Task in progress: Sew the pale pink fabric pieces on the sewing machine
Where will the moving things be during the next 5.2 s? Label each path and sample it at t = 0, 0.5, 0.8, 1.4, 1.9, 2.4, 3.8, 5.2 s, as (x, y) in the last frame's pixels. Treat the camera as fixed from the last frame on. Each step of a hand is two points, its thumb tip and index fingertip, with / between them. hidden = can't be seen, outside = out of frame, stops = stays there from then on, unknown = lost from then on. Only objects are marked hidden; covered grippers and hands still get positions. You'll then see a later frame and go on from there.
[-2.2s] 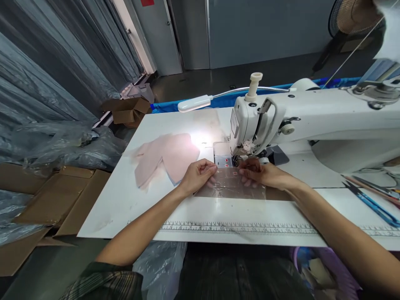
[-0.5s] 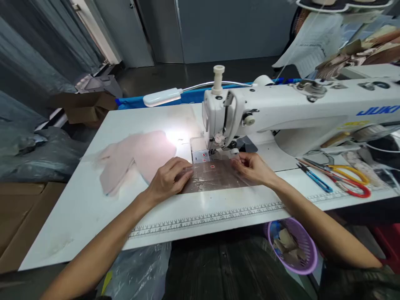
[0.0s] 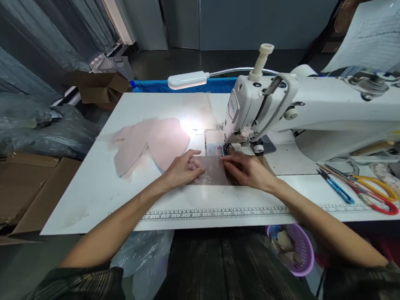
sheer pale pink fabric: (212, 170) (211, 169) (208, 169) (211, 169) (211, 169) (220, 167) (219, 165) (221, 163)
left hand: (207, 171)/(202, 154) (204, 163)/(193, 143) (199, 159)/(191, 146) (203, 162)/(194, 148) (203, 163)/(194, 147) (219, 163)/(218, 161) (221, 161)/(225, 151) (222, 162)/(222, 156)
right hand: (225, 168)/(218, 164) (234, 164)/(223, 160) (233, 168)/(221, 165) (235, 168)/(224, 166) (238, 174)/(226, 172) (236, 175)/(224, 174) (235, 170)/(224, 166) (235, 168)/(225, 160)

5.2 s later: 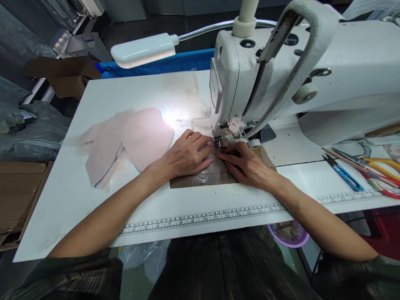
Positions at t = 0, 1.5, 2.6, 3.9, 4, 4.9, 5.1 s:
sheer pale pink fabric: (211, 160) (209, 141) (201, 124) (189, 116) (189, 116) (188, 187) (193, 175)
left hand: (212, 159)/(213, 152) (214, 174)/(215, 158) (213, 166)/(214, 148) unknown
right hand: (228, 165)/(216, 156) (228, 165)/(217, 156) (238, 144)/(237, 155) (238, 157)/(236, 160) (238, 152)/(234, 155) (200, 164)/(201, 166) (203, 171)/(199, 160)

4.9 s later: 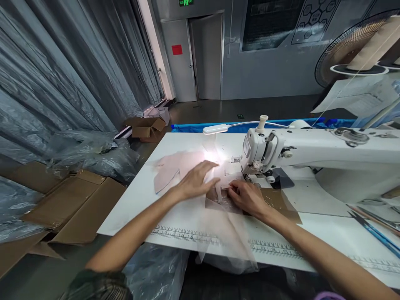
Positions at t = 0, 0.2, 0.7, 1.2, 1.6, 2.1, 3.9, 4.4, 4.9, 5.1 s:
sheer pale pink fabric: (221, 204) (224, 199) (224, 197) (214, 187) (213, 178) stops
left hand: (220, 178)/(220, 167) (215, 148)/(210, 146) (221, 179)/(220, 182) (203, 144)/(201, 150) (195, 138)/(190, 143) (200, 144)/(195, 148) (199, 145)/(194, 150) stops
right hand: (230, 191)/(231, 194) (235, 193)/(231, 186) (216, 154)/(215, 162) (207, 155)/(202, 155) (215, 149)/(215, 153) (225, 149)/(222, 152) unknown

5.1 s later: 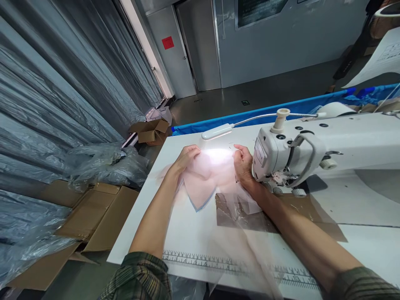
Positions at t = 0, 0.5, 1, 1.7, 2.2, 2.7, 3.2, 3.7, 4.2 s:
left hand: (200, 153)/(198, 157) (199, 155)/(197, 156) (200, 154)/(201, 155) (205, 143)/(202, 144) (207, 146)/(202, 143) (208, 145)/(203, 143) (210, 144)/(202, 143) (213, 153)/(209, 150) (209, 150)/(205, 156)

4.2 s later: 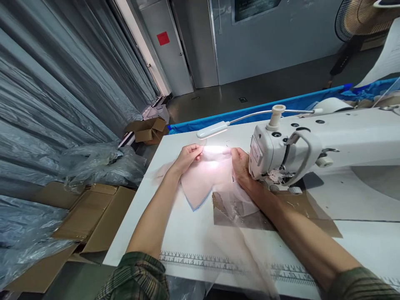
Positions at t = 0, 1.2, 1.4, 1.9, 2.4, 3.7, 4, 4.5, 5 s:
left hand: (205, 149)/(201, 155) (200, 150)/(196, 158) (207, 154)/(204, 158) (205, 149)/(203, 157) (213, 151)/(209, 156) (223, 178)/(230, 177) (204, 158)/(217, 154) (202, 152)/(202, 149) (202, 151)/(200, 148)
right hand: (232, 152)/(228, 155) (228, 152)/(226, 157) (236, 150)/(231, 155) (233, 150)/(228, 152) (234, 149)/(231, 148) (214, 162)/(215, 163) (216, 169)/(206, 168) (222, 157)/(222, 159) (226, 151)/(225, 156)

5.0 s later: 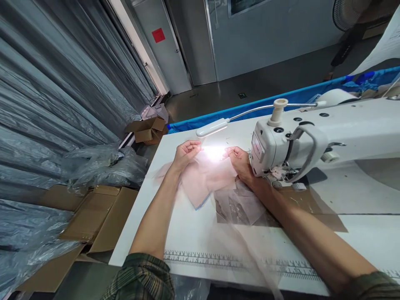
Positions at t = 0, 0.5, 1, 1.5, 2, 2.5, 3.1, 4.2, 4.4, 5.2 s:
left hand: (202, 150)/(200, 146) (202, 150)/(201, 147) (198, 149)/(200, 147) (196, 152)/(200, 148) (204, 151)/(202, 147) (204, 151)/(202, 147) (202, 150)/(200, 145) (203, 154)/(205, 150) (203, 154)/(206, 154) (205, 144)/(206, 144)
right hand: (227, 149)/(227, 154) (230, 148)/(228, 156) (232, 149)/(228, 155) (232, 149)/(228, 154) (232, 148)/(228, 154) (227, 148)/(227, 156) (228, 150)/(228, 154) (228, 149)/(229, 153) (228, 150)/(228, 153) (230, 158)/(229, 154)

